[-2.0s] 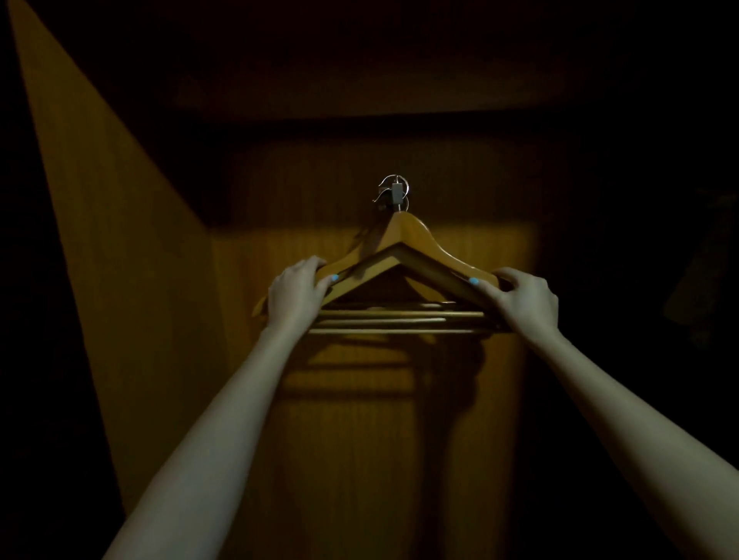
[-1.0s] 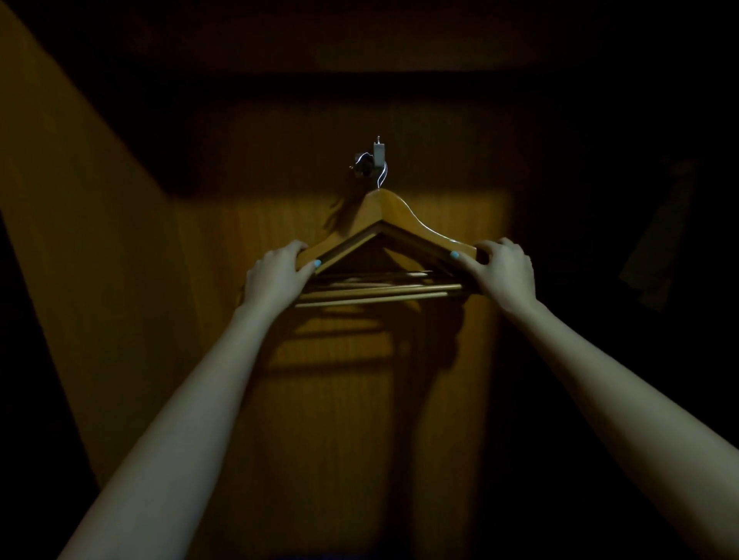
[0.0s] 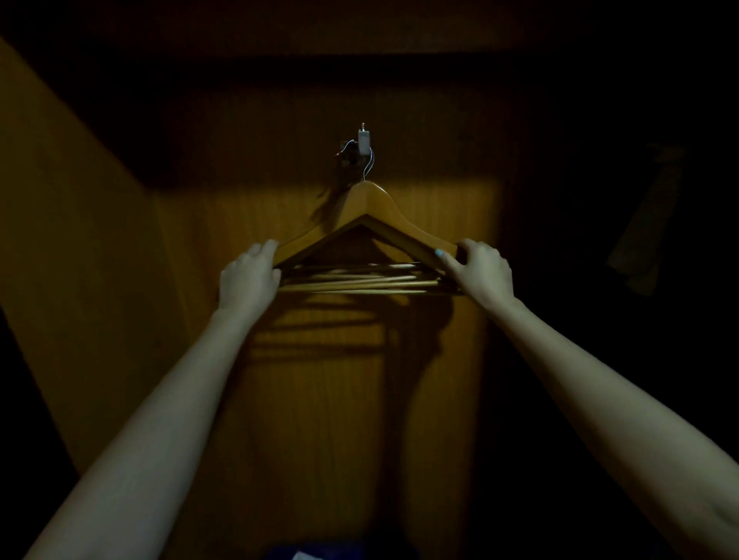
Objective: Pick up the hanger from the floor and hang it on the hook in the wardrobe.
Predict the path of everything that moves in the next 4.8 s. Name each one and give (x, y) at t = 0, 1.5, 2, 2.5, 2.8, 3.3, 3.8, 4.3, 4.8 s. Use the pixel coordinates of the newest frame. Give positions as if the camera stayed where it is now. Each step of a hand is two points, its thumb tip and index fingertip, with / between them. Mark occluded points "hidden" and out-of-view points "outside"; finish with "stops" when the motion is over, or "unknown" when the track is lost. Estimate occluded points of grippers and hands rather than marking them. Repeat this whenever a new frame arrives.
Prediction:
slim wooden hanger: hidden outside outside outside outside outside outside (441, 373) (382, 224)
left hand: (278, 266)/(276, 244) outside outside outside outside outside outside (418, 386)/(396, 342) (344, 232)/(330, 211)
right hand: (439, 250)/(458, 247) outside outside outside outside outside outside (479, 364)/(483, 386) (410, 234)/(423, 194)

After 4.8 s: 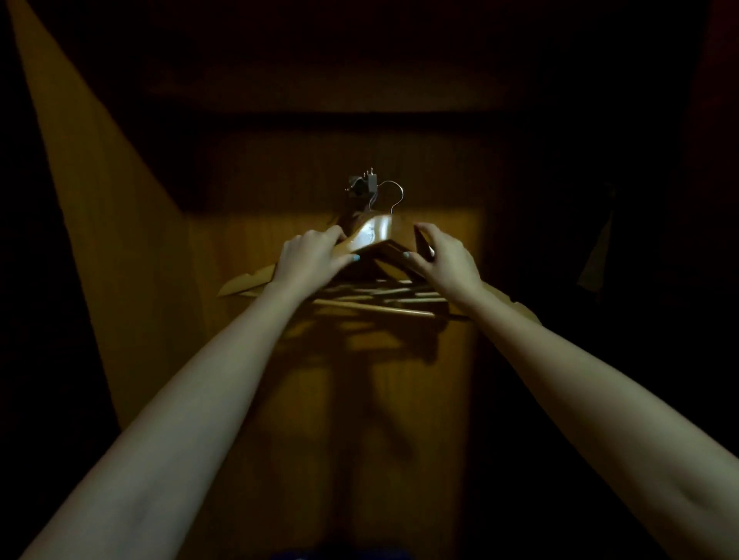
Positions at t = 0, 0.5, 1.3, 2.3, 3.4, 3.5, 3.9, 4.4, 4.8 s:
slim wooden hanger: (385, 245) (371, 232) (373, 239) (369, 241) hidden hidden hidden hidden hidden
left hand: (355, 251)/(343, 235) (342, 242)/(326, 229) (340, 258)/(330, 244) (357, 283)/(351, 261) outside outside outside outside outside
right hand: (407, 253)/(417, 222) (392, 236)/(398, 207) (407, 255)/(405, 223) (430, 288)/(440, 264) outside unknown

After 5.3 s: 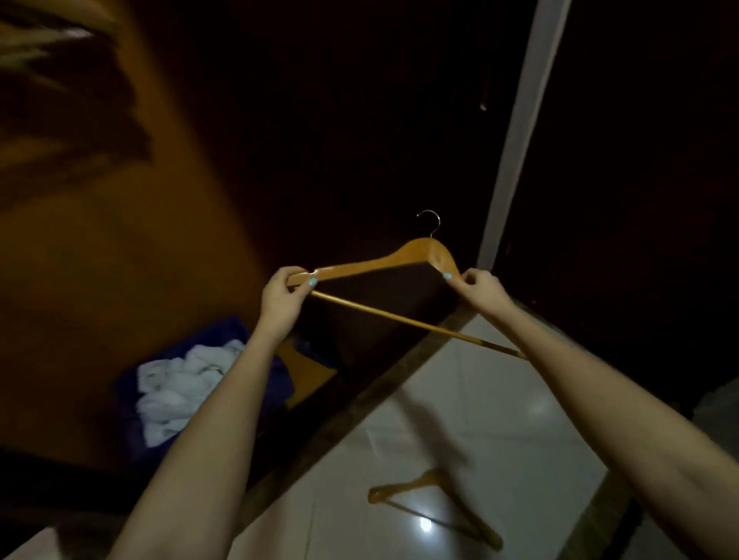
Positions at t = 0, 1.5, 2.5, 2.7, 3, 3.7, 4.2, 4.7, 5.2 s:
slim wooden hanger: (423, 264) outside outside outside outside stops
wide-shouldered wooden hanger: (435, 487) (435, 487) (435, 487) (435, 487) (435, 487) (435, 487) (432, 483) (423, 439) (378, 346)
left hand: (312, 280)/(308, 272) outside outside outside outside (365, 430)/(360, 424) (414, 477)/(407, 471) (406, 463)/(400, 444) (353, 356)/(347, 362)
right hand: (443, 275)/(455, 294) (30, 7)/outside (52, 21)/(80, 1) (62, 38)/(89, 4) (149, 166)/(159, 131) (434, 439)/(437, 425) (440, 491)/(449, 484) (437, 450)/(438, 428) (388, 342)/(393, 323)

